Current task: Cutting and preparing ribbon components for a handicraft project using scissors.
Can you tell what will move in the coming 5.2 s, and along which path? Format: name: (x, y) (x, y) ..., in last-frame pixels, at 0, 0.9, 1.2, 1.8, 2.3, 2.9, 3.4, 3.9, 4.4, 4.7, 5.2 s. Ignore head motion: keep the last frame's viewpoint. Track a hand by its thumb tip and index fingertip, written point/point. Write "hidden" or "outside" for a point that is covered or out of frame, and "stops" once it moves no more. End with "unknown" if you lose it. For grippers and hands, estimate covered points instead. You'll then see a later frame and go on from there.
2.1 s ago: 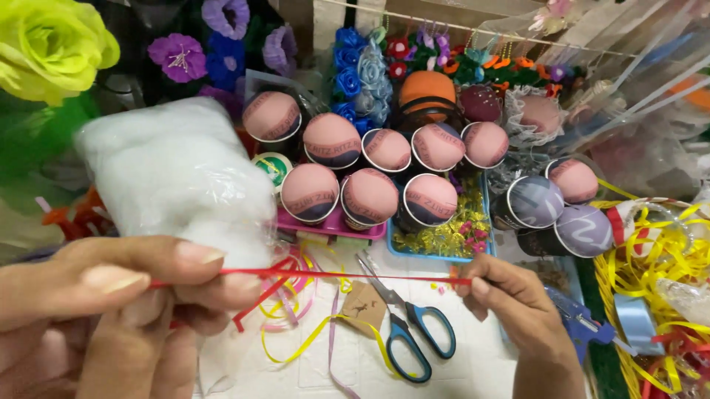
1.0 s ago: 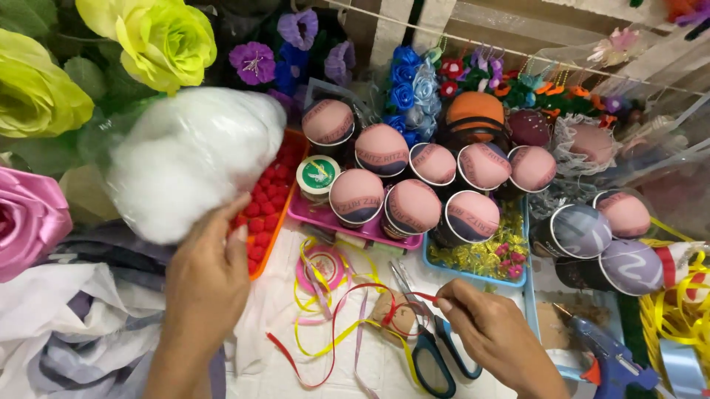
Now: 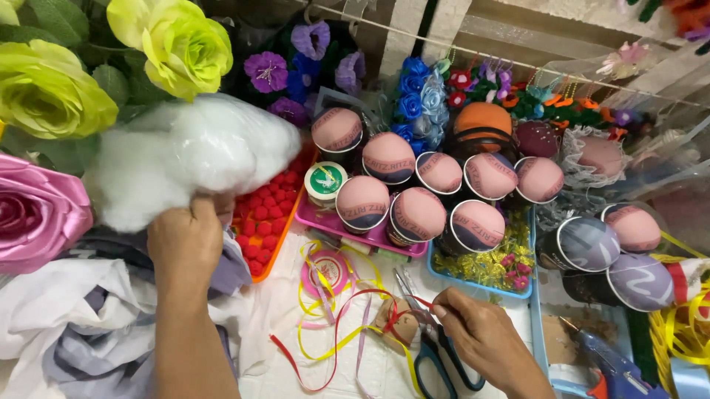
thin red ribbon: (364, 292) (392, 306) (386, 304) (410, 319) (409, 303) (421, 322) (406, 314) (410, 328) (408, 328) (417, 320) (417, 318)
plastic bag of white stuffing: (191, 158) (214, 187) stops
left hand: (200, 201)/(229, 212) (427, 368)/(429, 359) (362, 318)/(381, 323) (392, 321)/(396, 337) (397, 316)/(415, 320) (412, 327)/(422, 316) (422, 290)/(420, 298) (429, 303)/(432, 309) (425, 304)/(424, 311) (422, 301)/(428, 305) (421, 303)/(428, 302)
right hand: (439, 309)/(441, 320) (445, 360)/(451, 372) (486, 359)/(485, 357) (454, 383)/(454, 339) (446, 365)/(447, 346) (430, 303)/(429, 322) (432, 292)/(432, 300) (441, 292)/(438, 300) (444, 298)/(439, 299) (439, 297)/(435, 297) (440, 298)/(435, 293)

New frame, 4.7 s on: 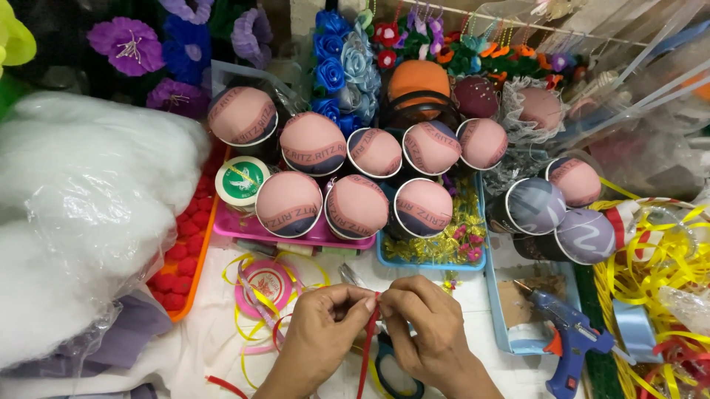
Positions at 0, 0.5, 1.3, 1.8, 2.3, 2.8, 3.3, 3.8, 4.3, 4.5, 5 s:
thin red ribbon: (371, 327) (370, 327) (373, 332) (369, 335) (367, 339) (371, 338) (373, 338) (370, 339) stops
left hand: (375, 301)/(382, 302) (374, 305)/(381, 300) (379, 303)/(387, 314) (379, 308)/(383, 310) (376, 309)/(384, 309) (378, 308)/(381, 312) (378, 311)/(383, 314) (373, 306)/(380, 314) (373, 307)/(378, 313) stops

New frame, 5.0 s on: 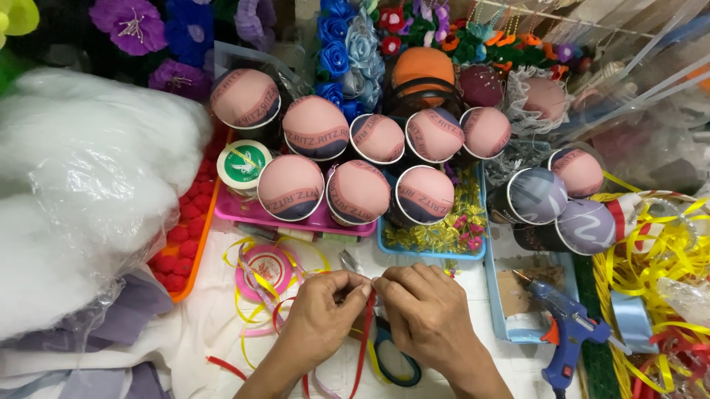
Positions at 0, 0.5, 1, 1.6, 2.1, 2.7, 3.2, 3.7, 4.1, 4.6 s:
thin red ribbon: (366, 326) (368, 323) (363, 326) (355, 345) (350, 348) (357, 323) (361, 322) (373, 284) stops
left hand: (367, 286)/(373, 296) (368, 286)/(375, 292) (369, 285)/(374, 291) (369, 290)/(373, 291) (362, 285)/(365, 291) (360, 279)/(366, 287) (367, 281)/(372, 285) (370, 291)/(375, 285) (368, 285)/(370, 279) (371, 284)/(367, 284)

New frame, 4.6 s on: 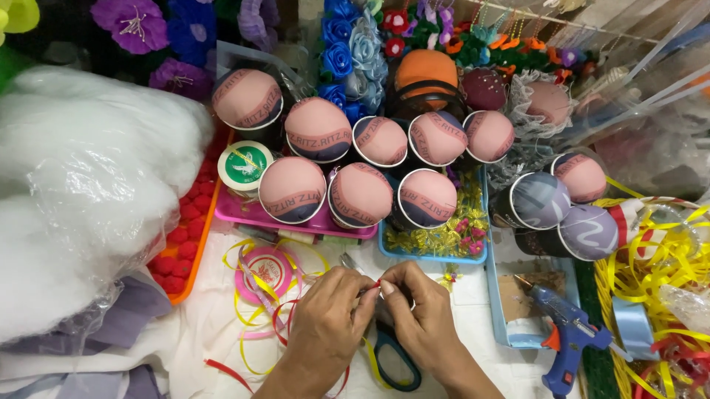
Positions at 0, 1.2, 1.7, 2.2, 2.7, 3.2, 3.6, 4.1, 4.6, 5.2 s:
right hand: (387, 283)/(385, 292) (391, 288)/(386, 291) (386, 286)/(376, 276) (391, 291)/(375, 274) (390, 286)/(384, 286) (395, 283)/(393, 291) (395, 283)/(391, 289) (387, 287)/(380, 279) (387, 285)/(381, 277) (393, 287)/(388, 291)

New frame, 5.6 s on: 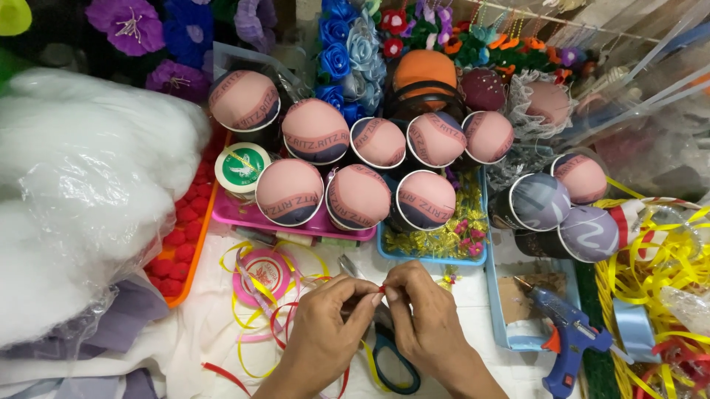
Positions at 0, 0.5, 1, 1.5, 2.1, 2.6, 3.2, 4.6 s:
thin red ribbon: (380, 290) (379, 287) (375, 295) (375, 291) (376, 293) (365, 307) (353, 310) (356, 315)
left hand: (377, 297)/(380, 296) (369, 293)/(378, 289) (371, 288)/(377, 294) (370, 291)/(374, 294) (372, 290)/(377, 295) (370, 286)/(373, 288) (364, 280)/(372, 285) (368, 280)/(372, 282)
right hand: (393, 287)/(390, 291) (392, 286)/(390, 291) (386, 286)/(387, 291) (386, 288)/(383, 290) (386, 288)/(385, 291) (382, 287)/(380, 283) (385, 292)/(371, 277) (387, 292)/(379, 292)

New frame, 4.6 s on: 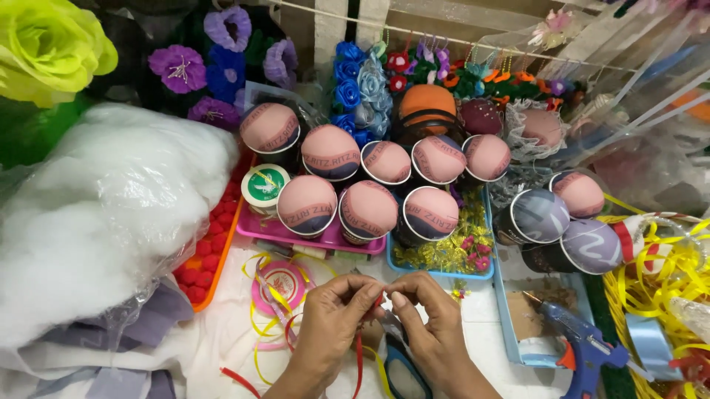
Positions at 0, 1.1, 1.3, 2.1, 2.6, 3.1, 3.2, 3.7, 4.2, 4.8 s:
thin red ribbon: (367, 318) (386, 328) (387, 330) (392, 330) (379, 335) (374, 334) (374, 334) (375, 324) (380, 323) (385, 332)
left hand: (379, 285)/(382, 288) (396, 297)/(397, 298) (398, 297)/(397, 299) (397, 303)/(398, 299) (394, 302)/(392, 307) (384, 300)/(385, 308) (383, 298)/(384, 306) (385, 292)/(386, 302) (385, 293)/(390, 302) (387, 305)/(388, 313)
right hand: (396, 293)/(389, 295) (399, 296)/(399, 305) (399, 296)/(401, 307) (409, 295)/(407, 305) (401, 292)/(402, 303) (398, 297)/(393, 294) (399, 296)/(392, 291) (402, 295)/(392, 289) (397, 297)/(388, 288) (393, 299)/(392, 303)

